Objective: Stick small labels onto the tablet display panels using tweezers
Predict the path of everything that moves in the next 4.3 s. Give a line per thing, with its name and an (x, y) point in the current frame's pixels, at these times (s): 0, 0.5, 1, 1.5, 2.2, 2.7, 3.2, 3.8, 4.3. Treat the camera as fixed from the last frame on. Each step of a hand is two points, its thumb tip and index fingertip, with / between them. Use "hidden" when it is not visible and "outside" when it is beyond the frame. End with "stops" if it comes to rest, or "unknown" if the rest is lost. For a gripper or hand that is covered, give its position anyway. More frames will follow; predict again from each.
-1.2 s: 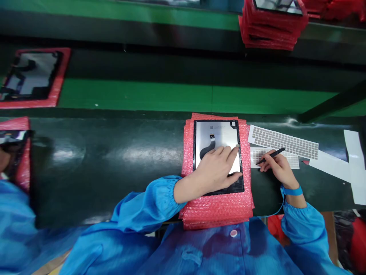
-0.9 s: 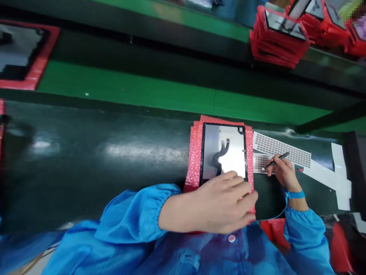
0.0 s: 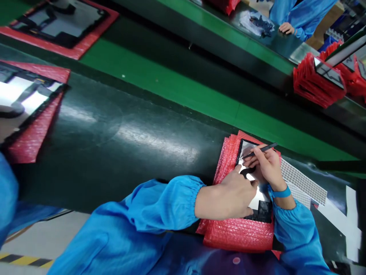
black tweezers: (260, 150) (260, 151) (259, 151) (261, 151) (270, 181) (274, 183) (274, 184) (293, 201) (284, 228)
tablet display panel: (254, 180) (254, 180) (254, 180) (254, 180) (254, 180) (257, 187) (266, 190) (273, 129) (255, 110)
red bubble-wrap sleeve: (248, 195) (248, 195) (248, 195) (248, 195) (248, 195) (249, 199) (256, 203) (266, 142) (253, 118)
right hand: (253, 147)/(251, 152) (253, 147)/(250, 152) (252, 147)/(248, 152) (256, 146)/(252, 150) (265, 181)/(261, 177) (271, 181)/(264, 176) (272, 182)/(266, 176) (289, 197)/(286, 188) (277, 221)/(277, 212)

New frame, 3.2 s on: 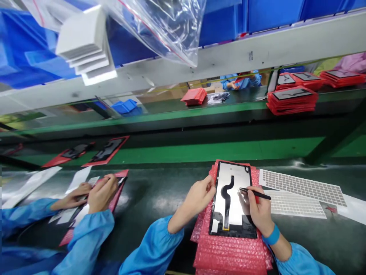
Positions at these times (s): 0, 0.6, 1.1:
black tweezers: (255, 193) (277, 204) (273, 237)
tablet display panel: (233, 199) (234, 149) (228, 141)
red bubble-wrap sleeve: (232, 215) (234, 160) (228, 147)
left hand: (214, 187)/(210, 191) (226, 142)/(218, 133) (219, 132)/(216, 130)
right hand: (250, 192)/(247, 190) (271, 201)/(266, 192) (266, 232)/(258, 220)

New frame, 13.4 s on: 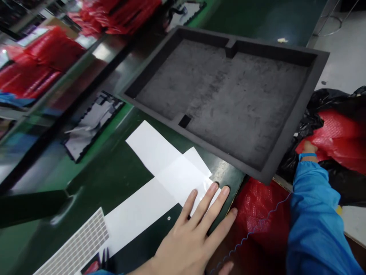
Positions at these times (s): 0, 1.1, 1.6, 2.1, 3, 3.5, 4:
bunch of crumpled red bubble wrap: hidden hidden outside (265, 223) (255, 224) stops
left hand: (233, 258)/(236, 212) (243, 251)/(244, 203) (245, 247)/(246, 201) (243, 244)/(245, 199) outside/(240, 243) unknown

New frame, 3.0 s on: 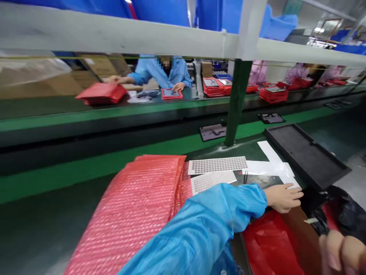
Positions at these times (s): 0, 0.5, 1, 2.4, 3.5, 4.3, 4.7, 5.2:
black tweezers: (245, 177) (245, 177) (245, 177) (249, 179) (252, 181) (206, 158) (202, 157) (201, 160)
tablet display panel: (213, 131) (213, 131) (213, 131) (213, 131) hidden (152, 202) (151, 197) (151, 197)
stack of red bubble-wrap sleeves: (137, 214) (137, 214) (143, 223) (156, 212) stops
left hand: (291, 207)/(296, 203) (157, 164)/(157, 150) (98, 214)/(111, 195) (167, 132)/(166, 134) unknown

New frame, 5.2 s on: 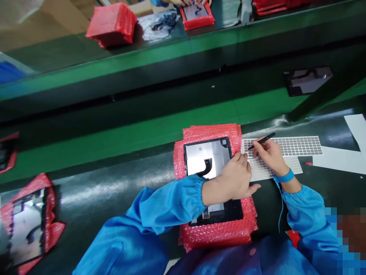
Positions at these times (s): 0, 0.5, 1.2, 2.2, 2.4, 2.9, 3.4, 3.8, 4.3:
black tweezers: (261, 141) (260, 141) (259, 141) (259, 141) (259, 141) (262, 139) (250, 147) (248, 149) (247, 149)
left hand: (261, 187)/(246, 164) (261, 186)/(247, 165) (260, 186)/(246, 166) (260, 187)/(246, 166) (260, 187)/(246, 166) (264, 189)/(251, 169) (238, 195)/(236, 178) (238, 191)/(235, 172) (238, 191)/(235, 171)
right hand: (253, 142)/(253, 144) (251, 142)/(252, 144) (251, 140)/(252, 143) (250, 142)/(251, 144) (250, 142)/(251, 145) (254, 139)/(255, 142) (245, 146)/(246, 151) (240, 149)/(241, 153) (239, 150)/(240, 154)

